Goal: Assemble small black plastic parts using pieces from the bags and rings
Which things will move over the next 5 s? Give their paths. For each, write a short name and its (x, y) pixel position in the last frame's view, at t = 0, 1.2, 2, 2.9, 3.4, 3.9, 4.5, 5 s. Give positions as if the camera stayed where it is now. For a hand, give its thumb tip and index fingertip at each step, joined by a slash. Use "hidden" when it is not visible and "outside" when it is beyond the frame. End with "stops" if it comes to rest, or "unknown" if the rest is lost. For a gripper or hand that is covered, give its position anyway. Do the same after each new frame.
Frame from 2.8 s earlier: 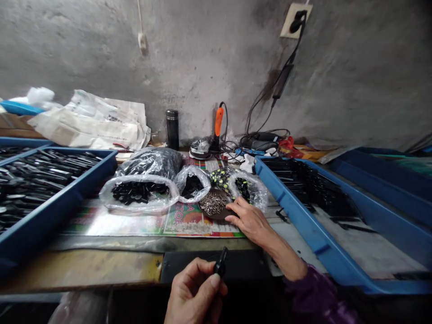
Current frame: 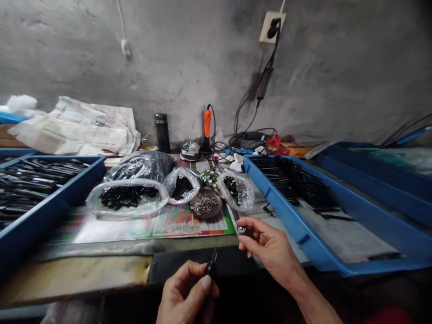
black plastic arm with round hinge end: (211, 268) (218, 286) (220, 291) (219, 287) (215, 282) (214, 279) (210, 275) (208, 276)
small round black and green cap: (242, 229) (220, 289) (221, 294) hidden hidden hidden (211, 277) (209, 278)
left hand: (216, 273)/(210, 278) (222, 292)/(216, 294) (221, 299)/(216, 303) (220, 298)/(215, 308) (215, 295)/(216, 304) (218, 290)/(213, 291) (213, 281)/(210, 284) (209, 284)/(210, 284)
right hand: (239, 235)/(235, 226) (220, 293)/(224, 294) (219, 295)/(233, 283) (220, 288)/(225, 271) (219, 280)/(219, 272) (220, 269)/(222, 275) (222, 291)/(212, 279) (219, 293)/(212, 276)

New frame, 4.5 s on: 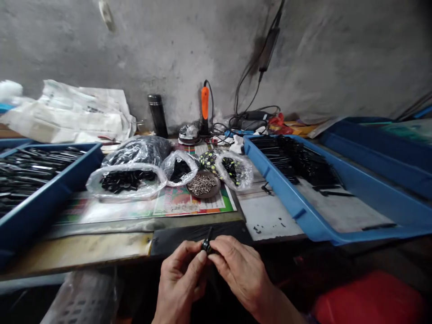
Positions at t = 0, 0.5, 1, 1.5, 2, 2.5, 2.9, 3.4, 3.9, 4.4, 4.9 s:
black plastic arm with round hinge end: (206, 245) (205, 246) (202, 243) (201, 242) (202, 244) (201, 246) (199, 245) (197, 243) stops
small round black and green cap: (207, 247) (205, 248) (203, 245) (202, 244) (203, 247) (202, 249) (200, 247) (198, 245) stops
left hand: (208, 250)/(207, 252) (205, 252)/(206, 253) (200, 248)/(202, 251) (201, 248)/(203, 250) (202, 251)/(204, 252) (202, 251)/(203, 251) (202, 250)/(204, 251) (198, 250)/(201, 251) stops
right hand: (217, 258)/(208, 248) (214, 260)/(208, 246) (209, 252)/(205, 243) (207, 253)/(205, 244) (207, 254)/(206, 247) (209, 256)/(206, 247) (208, 254)/(206, 244) (202, 250)/(203, 243) (198, 250)/(201, 244) (199, 249)/(203, 237) (202, 255)/(203, 243)

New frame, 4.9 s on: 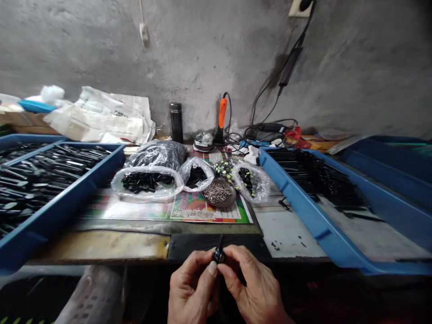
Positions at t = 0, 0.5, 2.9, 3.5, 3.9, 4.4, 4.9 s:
right hand: (227, 266)/(225, 254) (227, 264)/(227, 250) (224, 250)/(228, 223) (219, 260)/(220, 266) (219, 258)/(219, 265) (217, 260)/(218, 267) (216, 260)/(219, 267)

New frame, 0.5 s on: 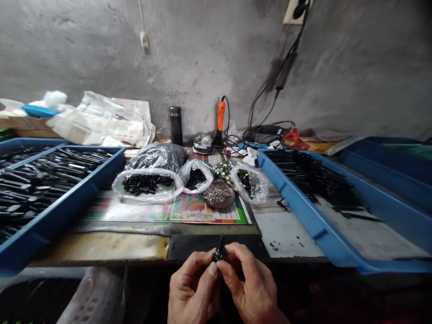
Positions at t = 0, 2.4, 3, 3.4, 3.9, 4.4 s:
right hand: (225, 262)/(225, 249) (222, 249)/(226, 223) (217, 258)/(219, 265) (217, 256)/(217, 264) (215, 259)/(216, 267) (214, 259)/(218, 266)

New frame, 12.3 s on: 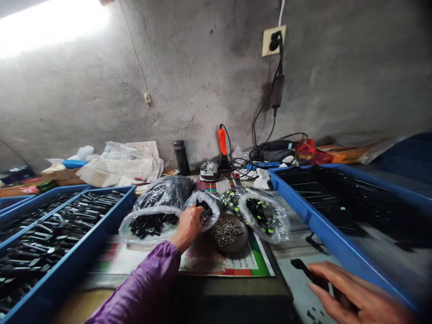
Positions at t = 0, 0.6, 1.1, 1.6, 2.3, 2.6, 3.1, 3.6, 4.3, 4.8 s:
short black plastic hinge piece: hidden hidden hidden (199, 217) (223, 287) (222, 299) (225, 306) (223, 306) (224, 308) outside
left hand: (205, 216)/(203, 218) (207, 218)/(203, 220) (203, 216)/(198, 223) (205, 217)/(198, 227) (246, 306)/(241, 306) (245, 321)/(241, 313) outside outside (234, 321)/outside outside

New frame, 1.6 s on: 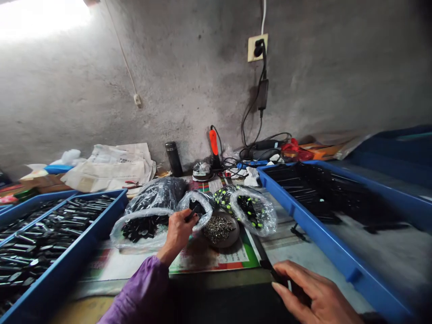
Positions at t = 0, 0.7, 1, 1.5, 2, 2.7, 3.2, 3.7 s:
long black plastic arm with round end: hidden (251, 316) outside outside outside outside outside outside
short black plastic hinge piece: (192, 216) (216, 279) (215, 290) (218, 297) (216, 297) (217, 299) outside outside
left hand: (198, 216)/(192, 226) (236, 294)/(233, 295) (236, 307)/(232, 301) (237, 319)/(234, 313) (234, 316)/(233, 321) (226, 309)/(225, 315) outside outside

